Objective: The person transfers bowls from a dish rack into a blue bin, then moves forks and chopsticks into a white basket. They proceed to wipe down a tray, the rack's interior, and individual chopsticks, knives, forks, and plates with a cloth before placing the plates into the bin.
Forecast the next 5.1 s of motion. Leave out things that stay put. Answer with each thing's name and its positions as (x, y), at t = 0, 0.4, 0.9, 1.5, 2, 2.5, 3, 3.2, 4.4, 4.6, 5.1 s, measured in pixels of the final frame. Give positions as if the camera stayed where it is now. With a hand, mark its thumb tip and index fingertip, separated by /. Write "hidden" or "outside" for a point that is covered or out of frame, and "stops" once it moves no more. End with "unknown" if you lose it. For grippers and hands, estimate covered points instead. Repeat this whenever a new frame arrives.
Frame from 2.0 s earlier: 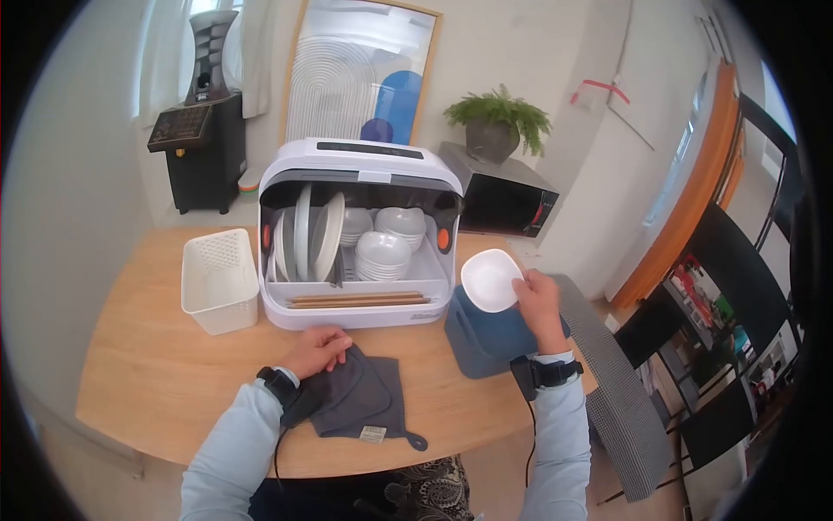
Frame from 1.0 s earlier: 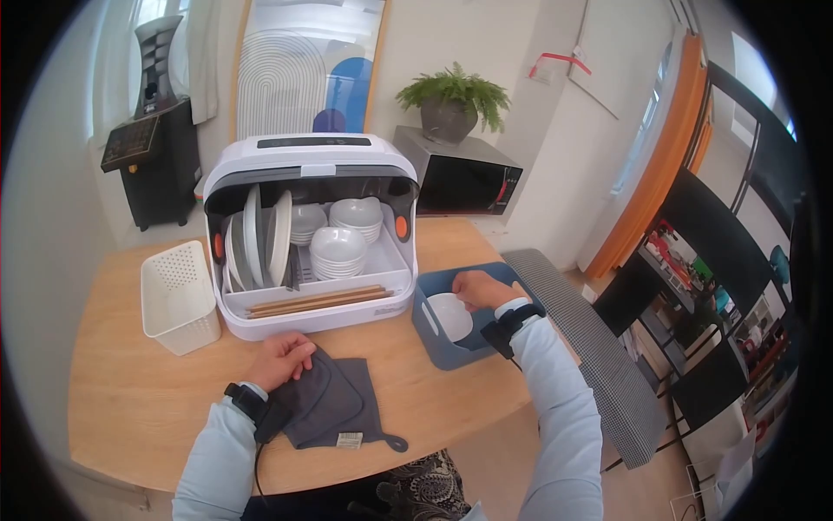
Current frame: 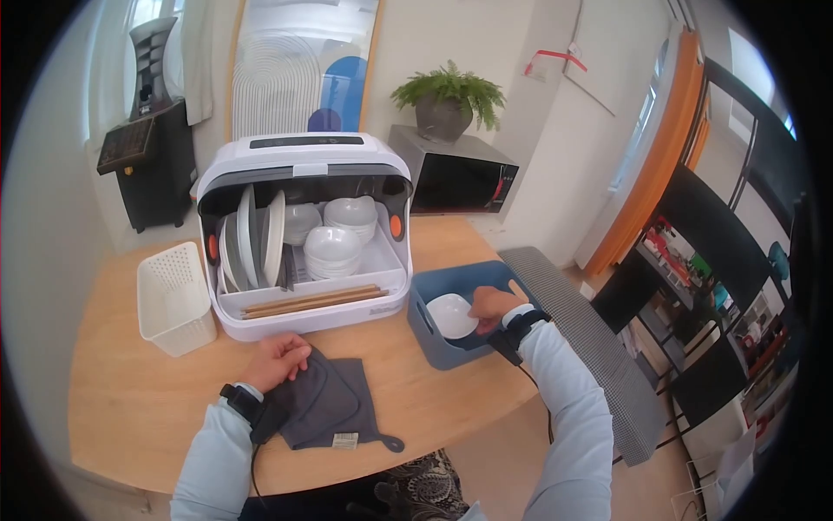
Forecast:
small white square bowl: (452, 315) (477, 302) (484, 303) (484, 303) (484, 303) (484, 303) (484, 303) (484, 303) hidden hidden hidden
small white square bowl: (332, 244) (332, 244) (332, 244) (332, 244) (334, 244) (333, 236) (341, 232) (356, 222) (483, 300) stops
left hand: (307, 351)/(308, 355) (307, 352)/(308, 355) (308, 353)/(309, 355) (312, 259)/(301, 257) (314, 256)/(306, 259) (311, 251)/(304, 250) (313, 241)/(311, 238) (322, 239)/(322, 246) (314, 256)/(301, 255) stops
right hand: (477, 312)/(477, 318) (480, 312)/(480, 314) (433, 272)/(437, 274) (367, 252)/(371, 247) (351, 251)/(360, 245) (357, 248)/(361, 245) (363, 235)/(367, 247) (380, 227)/(382, 239) (495, 313)/(503, 306) (493, 322)/(492, 311) (502, 311)/(507, 300)

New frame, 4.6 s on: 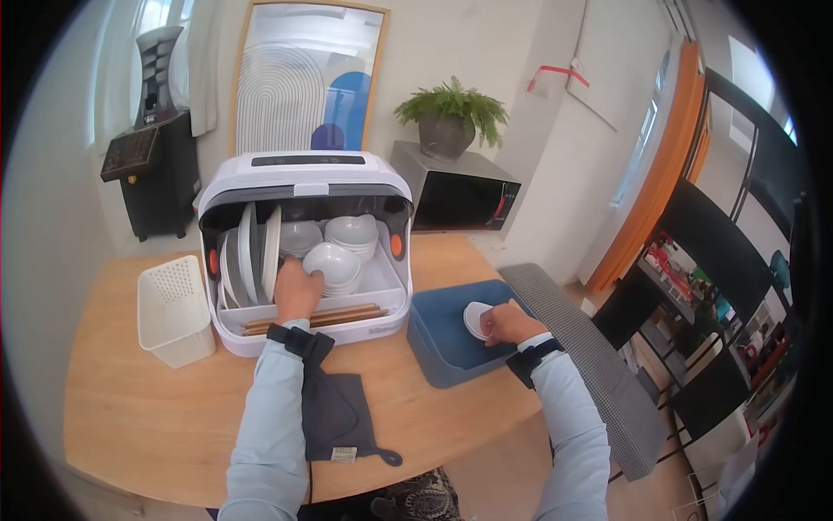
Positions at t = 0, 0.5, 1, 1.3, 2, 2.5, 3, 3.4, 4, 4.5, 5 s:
small white square bowl: (332, 264) (331, 266) (356, 255) (368, 261) (397, 266) (491, 312) (487, 316) stops
left hand: (313, 272)/(301, 271) (314, 271)/(303, 270) (326, 265)/(323, 255) (337, 266)/(338, 253) (352, 264)/(351, 264) (329, 276)/(316, 262) (327, 279)/(311, 263) (327, 280)/(310, 262) (326, 278)/(308, 268) (316, 278)/(303, 270) (318, 278)/(306, 269)
right hand: (492, 342)/(491, 331) (501, 331)/(506, 320) (392, 291)/(406, 286) (383, 276)/(381, 272) (424, 272)/(426, 276) (511, 310)/(516, 314) (504, 318)/(510, 318) (507, 323)/(506, 316) (493, 314)/(502, 305) (358, 292)/(373, 291) (354, 276)/(366, 275)

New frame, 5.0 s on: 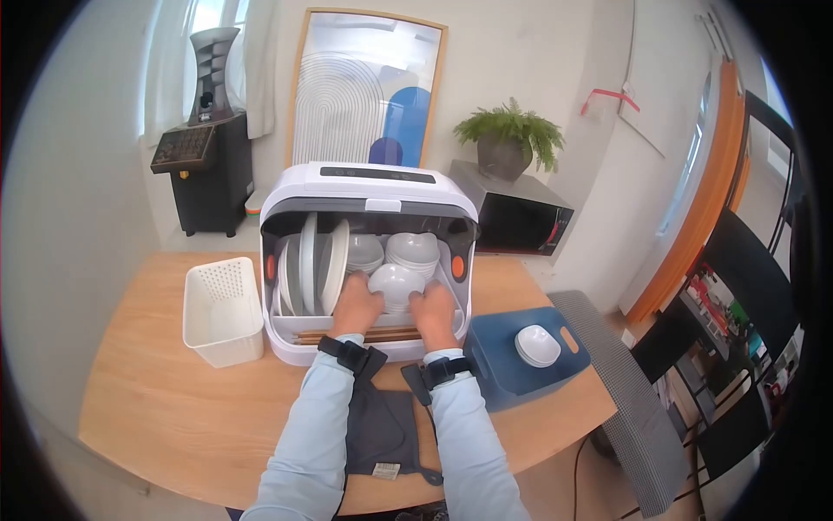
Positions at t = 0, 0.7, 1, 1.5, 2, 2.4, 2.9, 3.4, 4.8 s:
small white square bowl: (396, 284) (405, 264) (410, 259) (416, 255) (416, 256) (417, 256) (467, 245) (548, 338) (543, 342)
left hand: (378, 293)/(366, 283) (382, 279)/(378, 274) (390, 275)/(383, 269) (396, 273)/(387, 268) (397, 275)/(386, 272) (398, 276)/(388, 271) (395, 262)/(395, 276) (385, 300)/(370, 290) (374, 296)/(365, 290)
right hand: (414, 294)/(426, 294) (432, 271)/(439, 272) (436, 265)/(441, 267) (443, 261)/(445, 265) (441, 263)/(443, 267) (442, 263)/(444, 267) (496, 257)/(495, 266) (570, 337)/(574, 341) (416, 302)/(430, 307)

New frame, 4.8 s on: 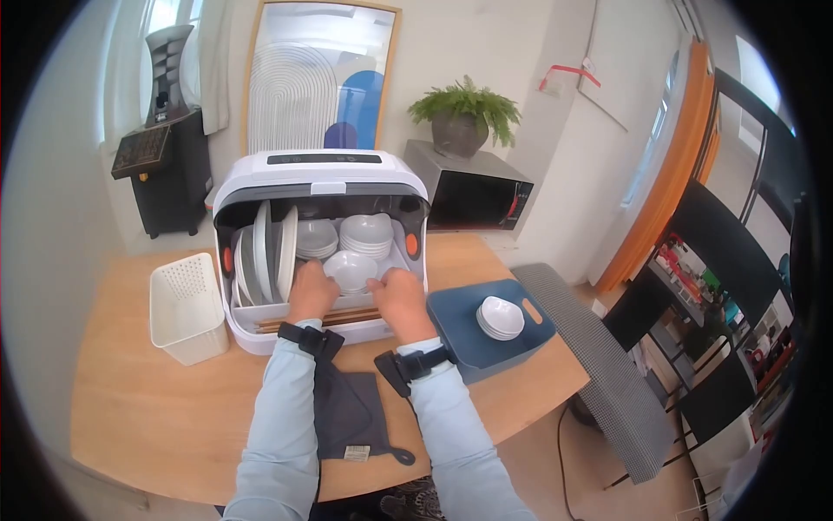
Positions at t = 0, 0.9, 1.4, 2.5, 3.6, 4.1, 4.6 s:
small white square bowl: (350, 270) (361, 266) (375, 248) (384, 251) (371, 260) (372, 257) (380, 263)
left hand: (329, 280)/(321, 274) (328, 275)/(324, 268) (335, 281)/(324, 274) (359, 259)/(370, 258) (350, 268)/(361, 264) (349, 267)/(360, 264) (358, 273)/(366, 268)
right hand: (369, 282)/(385, 286) (381, 268)/(386, 273) (404, 252)/(408, 251) (417, 253)/(428, 248) (502, 334)/(520, 325) (409, 292)/(419, 286) (393, 290)/(388, 289)

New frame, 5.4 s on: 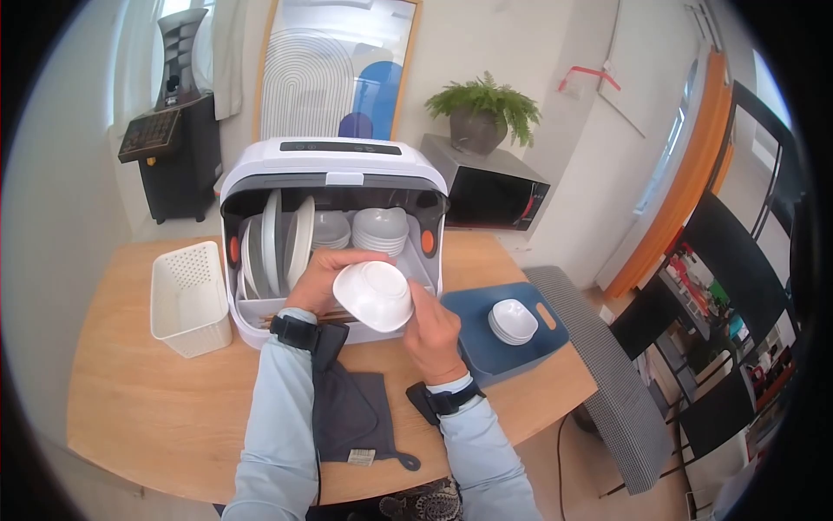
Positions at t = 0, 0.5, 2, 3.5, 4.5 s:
small white square bowl: (374, 294) (416, 271) (509, 318) (509, 318) hidden
small white square bowl: hidden hidden (364, 269) (374, 236) (519, 312)
left hand: (373, 270)/(385, 257) (364, 257)/(364, 262) (350, 280)/(337, 263) stops
right hand: (416, 303)/(416, 277) (434, 295)/(431, 287) (512, 292)/(521, 284) (402, 235)/(414, 232) (538, 311)/(544, 314)

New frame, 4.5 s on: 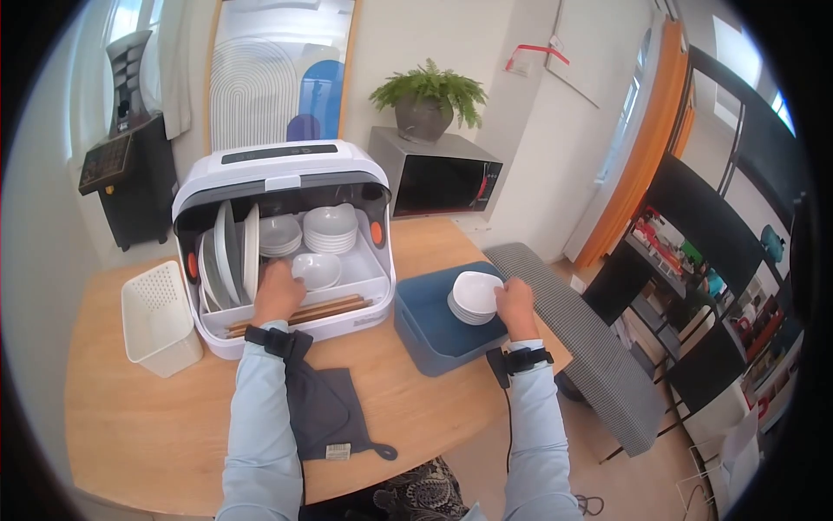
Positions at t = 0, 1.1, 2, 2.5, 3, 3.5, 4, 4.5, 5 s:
small white square bowl: (478, 292) (458, 299) (458, 299) (458, 299) (458, 299) (458, 299) hidden hidden hidden
small white square bowl: (316, 270) (316, 270) (316, 258) (319, 252) (325, 252) (434, 242) (480, 290) (473, 293) (473, 293)
left hand: (299, 281)/(289, 266) (300, 280)/(290, 272) (289, 271)/(293, 257) (285, 263)/(291, 251) (291, 261)/(296, 250) (298, 277)/(291, 267) stops
right hand: (497, 288)/(504, 290) (357, 292)/(365, 284) (339, 265)/(347, 263) (343, 261)/(350, 258) (349, 257)/(355, 256) (463, 251)/(465, 255) (502, 290)/(505, 295) (495, 279)/(499, 272) (342, 278)/(351, 273)

